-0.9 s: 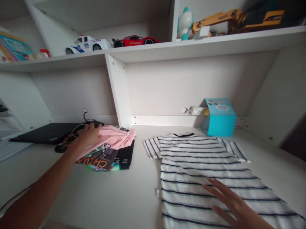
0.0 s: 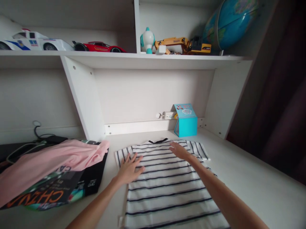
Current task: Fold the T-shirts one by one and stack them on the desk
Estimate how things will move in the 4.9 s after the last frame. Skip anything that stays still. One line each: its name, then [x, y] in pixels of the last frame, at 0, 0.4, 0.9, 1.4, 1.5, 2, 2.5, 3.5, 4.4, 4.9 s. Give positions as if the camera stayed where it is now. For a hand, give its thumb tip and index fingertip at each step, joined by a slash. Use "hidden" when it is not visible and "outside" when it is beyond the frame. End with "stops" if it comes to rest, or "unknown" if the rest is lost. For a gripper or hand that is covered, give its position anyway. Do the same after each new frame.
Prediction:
white T-shirt with black stripes: [165, 178] [165, 178] [165, 178] [165, 178] [165, 178] [165, 178] [170, 183] [191, 181] [185, 176] [175, 174]
left hand: [145, 168]/[143, 156] [140, 162]/[139, 152] unknown
right hand: [168, 151]/[168, 145] [159, 144]/[161, 138] [142, 145]/[144, 139] [178, 147]/[180, 141] [175, 149]/[177, 142] [165, 188]/[166, 169] outside [172, 220]/[169, 218] outside/[172, 218] [150, 155]/[150, 150]

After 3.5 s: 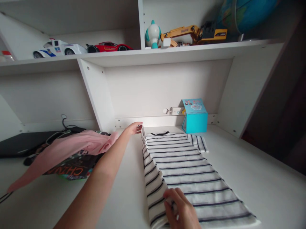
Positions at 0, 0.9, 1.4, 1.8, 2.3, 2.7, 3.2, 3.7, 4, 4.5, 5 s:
white T-shirt with black stripes: [179, 169] [182, 169] [179, 169] [179, 168] [182, 168] [182, 171] [183, 170] [175, 173] [175, 173] [172, 173] [170, 171]
left hand: [144, 124]/[143, 126] [155, 149]/[153, 142] unknown
right hand: [167, 203]/[164, 201] [175, 212]/[169, 203] [154, 147]/[154, 143] unknown

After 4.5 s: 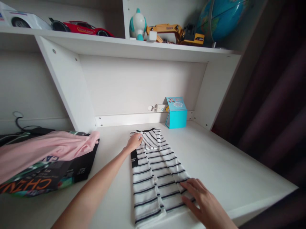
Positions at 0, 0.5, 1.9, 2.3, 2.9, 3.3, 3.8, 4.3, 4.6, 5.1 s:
white T-shirt with black stripes: [157, 169] [157, 168] [155, 164] [154, 163] [159, 165] [161, 164] [157, 172] [157, 187] [155, 162] [154, 159]
left hand: [142, 137]/[143, 136] [147, 134]/[147, 134] [159, 127]/[158, 128] [157, 128]/[156, 125] [163, 143]/[161, 134] outside/[165, 196] outside/[162, 212] [134, 216]/[140, 217] [140, 146]/[139, 145] [140, 145]/[141, 143]

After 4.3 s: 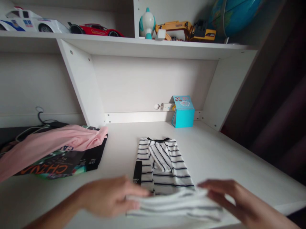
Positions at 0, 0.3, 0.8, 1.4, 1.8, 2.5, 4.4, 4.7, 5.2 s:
white T-shirt with black stripes: [163, 175] [160, 157] [159, 154] [159, 137] [160, 170] [166, 177] [226, 160] [235, 166] [235, 166]
pink T-shirt: [56, 143] [56, 143] [56, 143] [56, 143] [56, 143] [56, 143] [56, 143] [60, 142] [64, 125]
left hand: [140, 201]/[145, 203] [146, 141]/[145, 141] [145, 141]/[146, 139] [137, 134]/[141, 132] [131, 169]/[145, 166] [157, 183]/[157, 163] [107, 155]/[108, 144] [68, 134]/[64, 128] [47, 101]/[46, 100]
right hand: [201, 176]/[191, 169] [171, 140]/[172, 141] [171, 140]/[172, 139] [187, 150]/[184, 147] [174, 170]/[165, 161] [164, 155]/[163, 144] [225, 168]/[216, 167] [197, 163]/[195, 155] [184, 158]/[182, 153]

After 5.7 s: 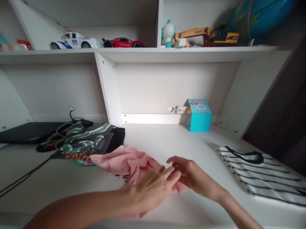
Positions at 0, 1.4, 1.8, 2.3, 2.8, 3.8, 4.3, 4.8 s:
pink T-shirt: [136, 167] [187, 165] [171, 92] [176, 170] [177, 171] [176, 161] [174, 163] [187, 160]
left hand: [172, 187]/[181, 177] [95, 108]/[97, 108] [113, 69]/[110, 67] [135, 202]/[139, 204] [152, 150]/[150, 142] [146, 137]/[144, 131] [135, 135]/[133, 134] [132, 127]/[132, 127]
right hand: [174, 174]/[167, 164] [255, 96]/[252, 96] [243, 70]/[247, 67] [247, 197]/[239, 187] [197, 148]/[191, 144] [155, 177]/[156, 157] [122, 218]/[123, 193] [162, 180]/[159, 179]

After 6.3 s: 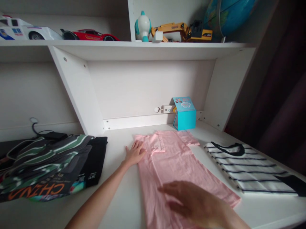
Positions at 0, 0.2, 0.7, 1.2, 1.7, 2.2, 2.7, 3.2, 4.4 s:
pink T-shirt: [175, 170] [173, 172] [175, 169] [177, 170] [175, 170] [175, 173] [170, 176] [167, 177] [163, 172]
left hand: [145, 150]/[144, 143] [144, 150]/[143, 143] [144, 150]/[141, 142] [145, 150]/[140, 142] [144, 150]/[141, 142] [143, 150]/[143, 143] [144, 150]/[145, 144] [143, 146]/[145, 144] [169, 144]/[163, 136]
right hand: [165, 201]/[157, 188] [161, 145]/[162, 142] [157, 139]/[160, 137] [156, 138]/[158, 135] [159, 138]/[161, 134] [190, 140]/[192, 141] [152, 142]/[151, 139] [199, 191]/[192, 177] [185, 202]/[184, 183]

